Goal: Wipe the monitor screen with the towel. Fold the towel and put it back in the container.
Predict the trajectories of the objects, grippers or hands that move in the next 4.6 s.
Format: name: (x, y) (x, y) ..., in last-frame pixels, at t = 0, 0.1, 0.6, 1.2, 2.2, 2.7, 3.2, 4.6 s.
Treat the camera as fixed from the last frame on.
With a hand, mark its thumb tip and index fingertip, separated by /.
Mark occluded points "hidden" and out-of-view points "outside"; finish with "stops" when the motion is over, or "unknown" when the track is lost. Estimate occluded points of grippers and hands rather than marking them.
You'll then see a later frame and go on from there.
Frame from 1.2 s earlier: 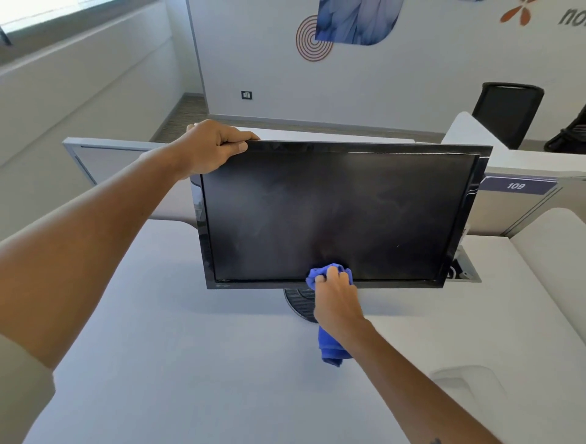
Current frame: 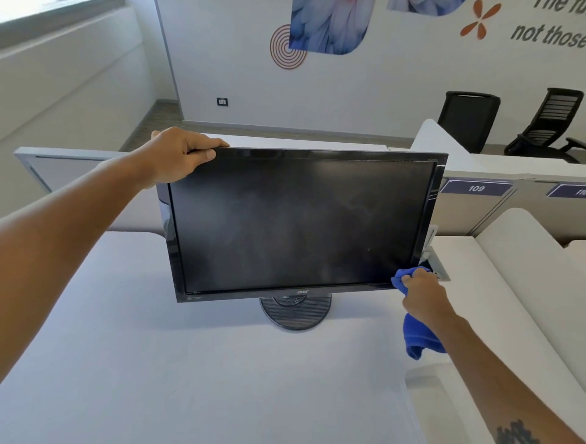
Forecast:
blue towel: (417, 316) (420, 317) (385, 321) (301, 324) (203, 328) (208, 330) (198, 369) (249, 405)
left hand: (209, 153)/(226, 145) (209, 154)/(225, 146) (212, 151)/(227, 144) (210, 149)/(226, 145) (210, 147)/(226, 141) (208, 149)/(223, 144) (211, 148)/(227, 144) (232, 382)/(256, 370)
right hand: (408, 290)/(406, 276) (409, 291)/(404, 274) (372, 299)/(365, 288) (291, 304)/(288, 297) (198, 305)/(195, 299) (194, 297)/(194, 294) (193, 343)/(186, 343) (242, 364)/(236, 342)

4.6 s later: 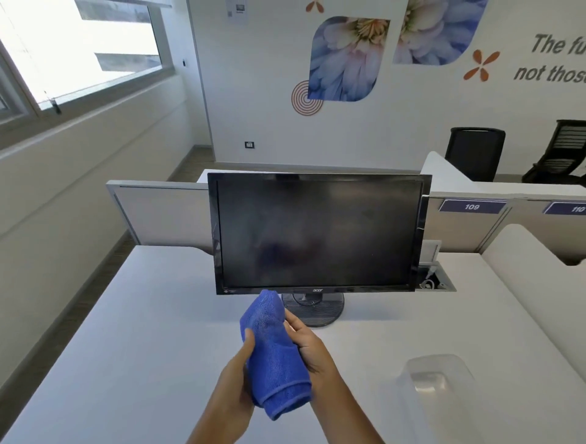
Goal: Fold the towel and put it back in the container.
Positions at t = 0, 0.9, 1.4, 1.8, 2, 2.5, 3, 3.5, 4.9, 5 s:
blue towel: (274, 355) (321, 395) (410, 408) (456, 397) (456, 408) (437, 401) (438, 406) (438, 397) (446, 418) (446, 418)
small white spray bottle: hidden hidden hidden hidden hidden outside outside outside (465, 395) (466, 395)
left hand: (263, 332)/(279, 335) (315, 390)/(306, 386) (435, 426)/(399, 402) outside/(463, 407) outside/(470, 410) outside/(463, 427) outside/(475, 443) outside/(369, 400) outside/(315, 414) outside/(315, 413)
right hand: (269, 323)/(265, 311) (328, 410)/(328, 393) (418, 387)/(406, 363) (457, 378)/(452, 350) (455, 391)/(451, 359) (446, 412)/(442, 390) (444, 411)/(452, 391) (427, 426)/(430, 410) (463, 409)/(466, 400) (469, 404)/(468, 390)

